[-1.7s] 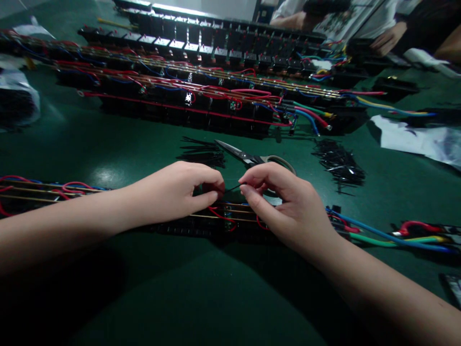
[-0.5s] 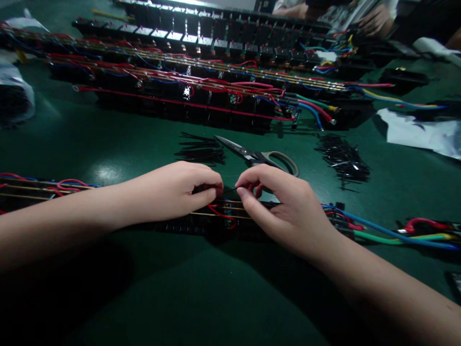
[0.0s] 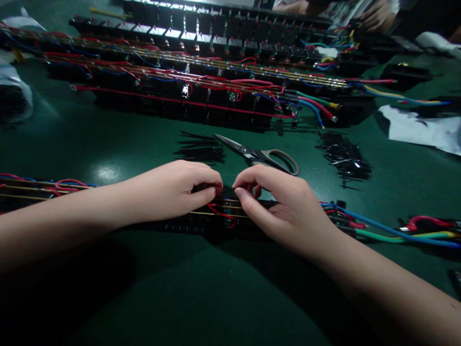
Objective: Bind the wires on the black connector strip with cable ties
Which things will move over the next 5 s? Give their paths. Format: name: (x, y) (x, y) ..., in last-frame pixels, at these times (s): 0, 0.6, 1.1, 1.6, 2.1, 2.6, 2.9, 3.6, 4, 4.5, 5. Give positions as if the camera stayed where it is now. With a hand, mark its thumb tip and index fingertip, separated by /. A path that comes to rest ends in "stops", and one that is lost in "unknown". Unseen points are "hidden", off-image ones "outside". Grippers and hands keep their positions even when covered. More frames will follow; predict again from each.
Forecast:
black cable tie: (228, 189) (226, 190) (226, 191) (225, 192) (225, 192) (225, 190) (226, 190) (230, 188) (230, 185) (233, 181) (235, 179)
left hand: (218, 190)/(216, 199) (218, 191)/(216, 200) (218, 191)/(216, 200) (218, 191)/(216, 201) (219, 191)/(215, 201) (220, 191)/(215, 200) (222, 191)/(214, 200) (223, 193)/(214, 200) (223, 191)/(217, 198) (226, 182)/(222, 190) (225, 184)/(220, 192)
right hand: (240, 190)/(234, 194) (237, 192)/(232, 196) (236, 194)/(230, 198) (233, 195)/(229, 201) (233, 196)/(229, 203) (234, 194)/(230, 200) (244, 199)/(232, 199) (242, 187)/(234, 189) (236, 182)/(242, 183) (239, 178)/(246, 181) (232, 182)/(249, 177)

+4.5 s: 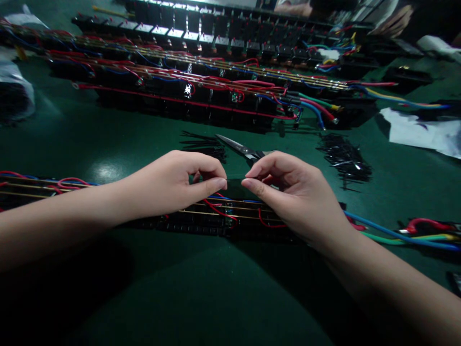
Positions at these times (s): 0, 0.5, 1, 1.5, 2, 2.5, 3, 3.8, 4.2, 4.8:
black cable tie: (235, 182) (237, 179) (239, 179) (238, 180) (240, 182) (237, 183) (237, 184) (249, 185) (247, 188) (250, 190)
left hand: (228, 183)/(223, 190) (227, 185)/(222, 192) (227, 189)/(221, 197) (227, 190)/(219, 198) (226, 186)/(226, 194) (223, 189)/(224, 195) (224, 190)/(223, 196) (224, 195)/(219, 201) stops
right hand: (241, 178)/(248, 181) (235, 183)/(251, 177) (237, 183)/(249, 173) (236, 183)/(250, 178) (237, 183)/(249, 179) (237, 183)/(242, 181) (237, 186)/(239, 183) (259, 172)/(265, 170) (256, 176)/(260, 175) (254, 181)/(254, 185)

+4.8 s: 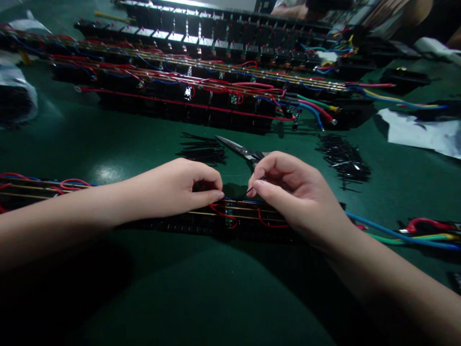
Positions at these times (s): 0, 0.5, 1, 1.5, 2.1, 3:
black cable tie: (249, 190) (245, 201) (241, 206) (239, 207) (232, 208) (228, 204)
right hand: (253, 181)/(254, 185) (253, 194)/(249, 200) (249, 199)/(250, 207) (249, 205)/(251, 211) (245, 208)/(243, 218) (239, 207)/(233, 213)

